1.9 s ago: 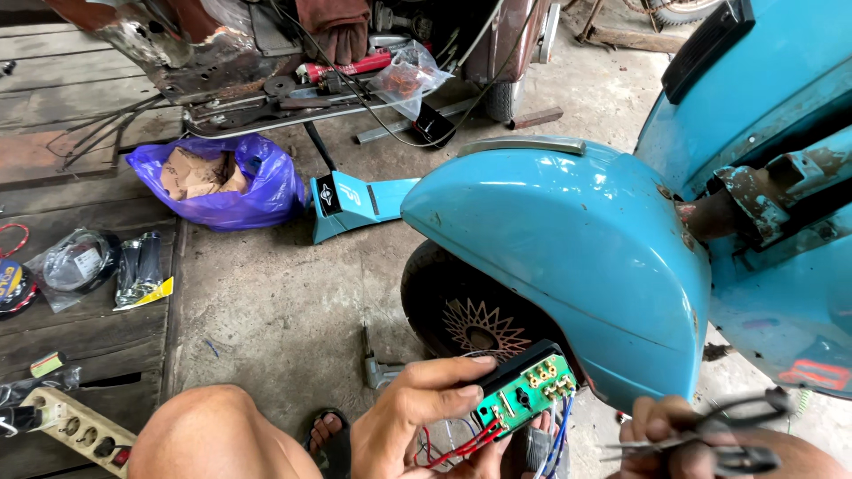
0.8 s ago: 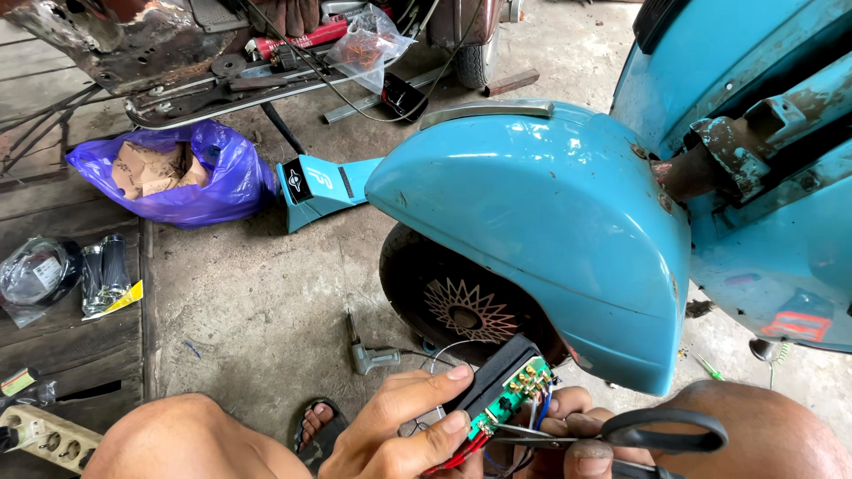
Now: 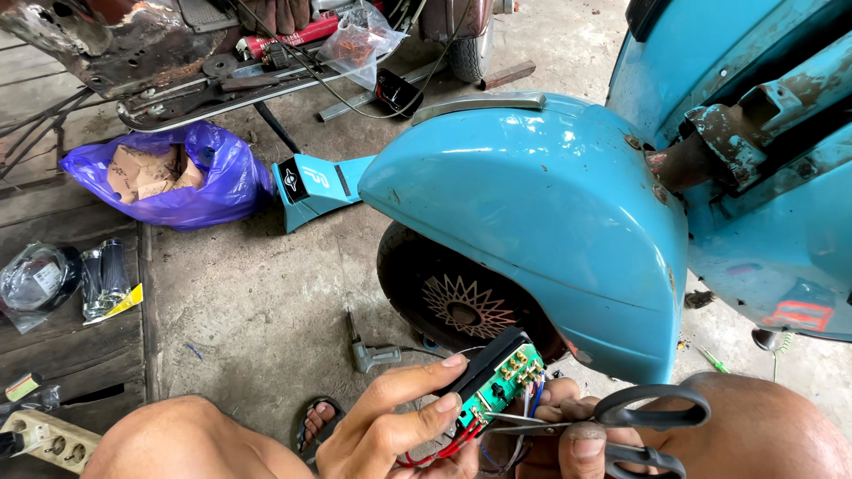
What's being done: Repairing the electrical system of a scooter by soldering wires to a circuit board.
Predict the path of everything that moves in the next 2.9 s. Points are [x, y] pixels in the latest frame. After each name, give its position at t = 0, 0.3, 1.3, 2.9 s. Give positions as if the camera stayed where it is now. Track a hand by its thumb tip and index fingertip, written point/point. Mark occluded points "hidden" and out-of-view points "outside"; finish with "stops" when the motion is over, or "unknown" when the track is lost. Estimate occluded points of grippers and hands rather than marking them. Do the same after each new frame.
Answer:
green circuit board switch with wires: [495, 383] [495, 380] [494, 379] [425, 259]
black-handled scissors: [596, 428] [596, 430] [597, 432] [529, 411]
left hand: [477, 423]/[456, 401] [475, 421]/[457, 397] [476, 415]/[457, 395] [402, 322]/[372, 253]
right hand: [581, 426]/[565, 408] [578, 426]/[564, 410] [582, 425]/[556, 411] [569, 413]/[558, 402]

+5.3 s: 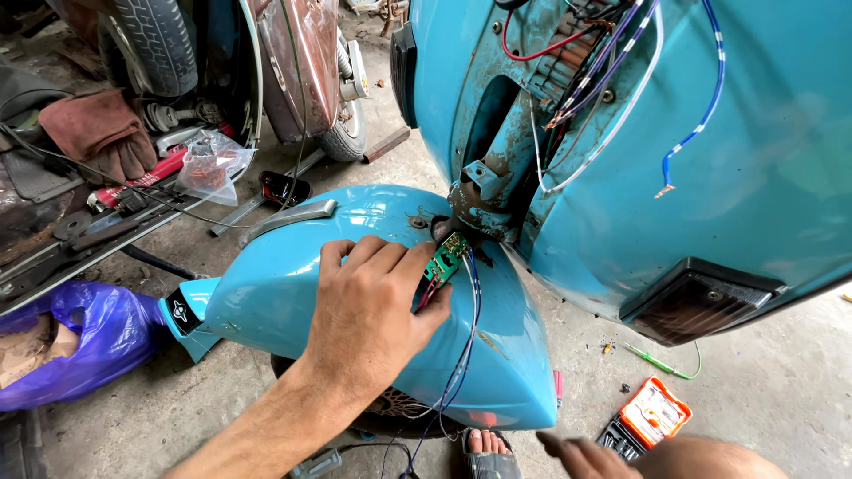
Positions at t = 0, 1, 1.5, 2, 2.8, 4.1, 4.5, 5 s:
green circuit board switch with wires: [445, 259] [443, 250] [445, 264] [434, 234] [437, 246] [424, 248] stops
left hand: [448, 288]/[436, 252] [460, 265]/[412, 245] [443, 297]/[412, 259] [448, 273]/[410, 231] [420, 277]/[415, 231] [413, 274]/[413, 245] [411, 274]/[405, 254] [402, 276]/[412, 257]
right hand: [525, 476]/[537, 420] [477, 329]/[491, 279] [476, 278]/[471, 268] [453, 281]/[460, 237] [466, 271]/[463, 247] [465, 254]/[469, 281] [445, 295]/[442, 316] [547, 385]/[556, 422]

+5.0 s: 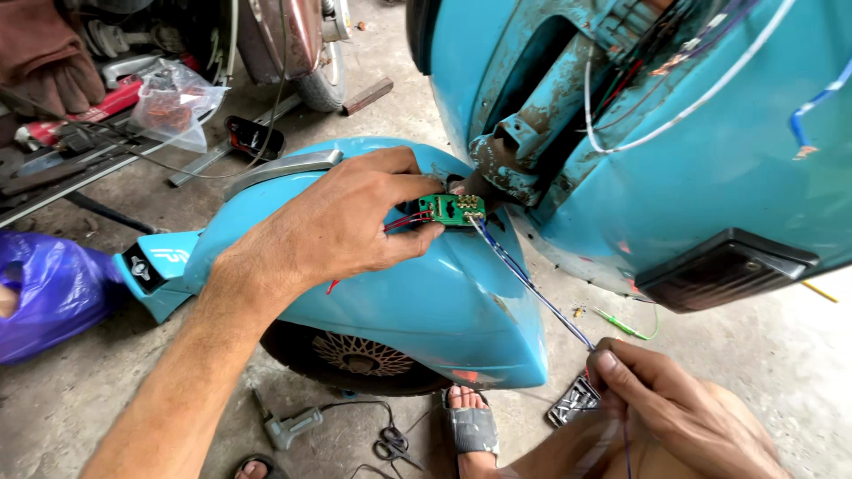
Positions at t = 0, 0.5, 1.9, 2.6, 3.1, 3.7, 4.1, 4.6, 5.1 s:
green circuit board switch with wires: [451, 209] [448, 203] [426, 180] [446, 198] [447, 200] [444, 192] [437, 199] stops
left hand: [438, 231]/[444, 211] [447, 230]/[455, 211] [412, 217]/[409, 178] [431, 231]/[446, 176] [432, 242]/[442, 169] [401, 227]/[423, 163] [374, 230]/[405, 218] [368, 227]/[385, 177] [354, 268]/[362, 180]
right hand: [573, 344]/[577, 379] [542, 287]/[541, 299] [475, 247]/[480, 178] [498, 262]/[508, 208] [494, 269]/[504, 205] [484, 247]/[491, 191] [466, 224]/[461, 162] [464, 228]/[460, 165] [469, 240]/[471, 164]

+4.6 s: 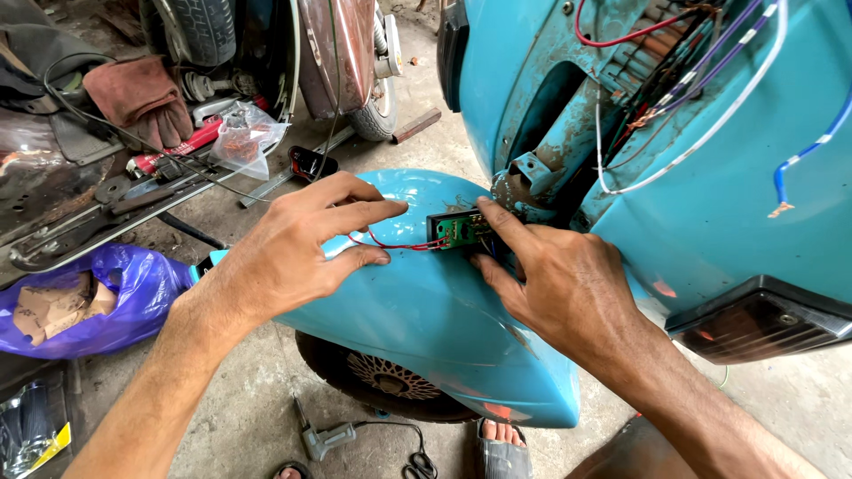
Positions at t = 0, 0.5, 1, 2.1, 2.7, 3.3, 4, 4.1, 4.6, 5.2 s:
grey soldering gun: [321, 438] [321, 438] [321, 438] [321, 438] [300, 455] outside [599, 475] [588, 438] [600, 354] [607, 360]
left hand: [387, 256]/[403, 212] [373, 294]/[383, 214] [175, 348]/[166, 338] [193, 264]/[192, 270] [143, 305]/[147, 301] [317, 446]/[317, 435] [428, 476]/outside [403, 402]/[401, 408] [427, 244]/[449, 232] [441, 244]/[455, 239]
right hand: [483, 259]/[480, 199] [486, 272]/[489, 199] [470, 449]/[453, 407] [287, 456]/[278, 419] [307, 469]/[292, 446] outside [497, 461]/[509, 457] [525, 431]/[538, 418] [613, 370]/[563, 401] [580, 351]/[538, 348]

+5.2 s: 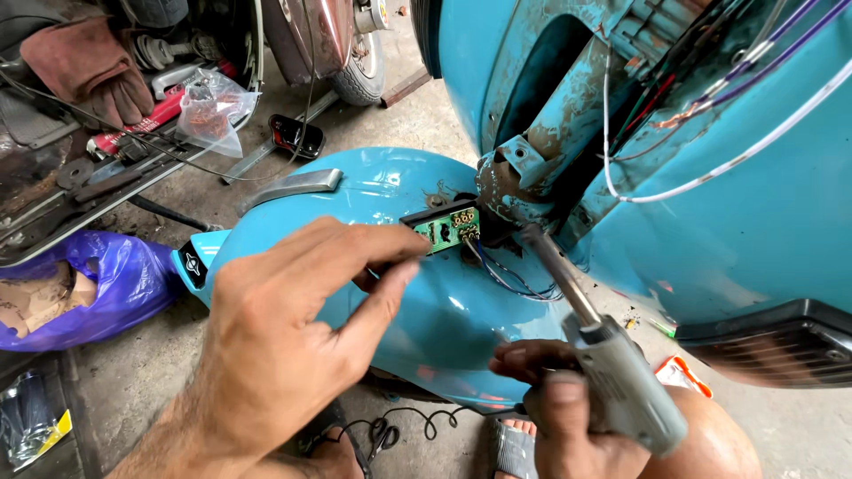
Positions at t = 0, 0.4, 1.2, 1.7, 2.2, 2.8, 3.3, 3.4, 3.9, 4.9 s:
grey soldering gun: [610, 366] [572, 396] [546, 366] [552, 343] [545, 341] stops
thin piece of solder wire: hidden [454, 378] [400, 261] stops
left hand: [406, 262]/[423, 257] [440, 395]/[429, 368] [384, 261]/[341, 290] [386, 255]/[365, 263] [388, 260]/[370, 265] [384, 261]/[367, 263] [382, 261]/[366, 262] [382, 260]/[367, 258] [383, 263]/[372, 258] [387, 262]/[379, 254]
right hand: [579, 375]/[532, 361] [466, 366]/[514, 360] [554, 401]/[521, 368] [562, 362]/[527, 345] [550, 352]/[520, 356] [549, 355]/[523, 352] stops

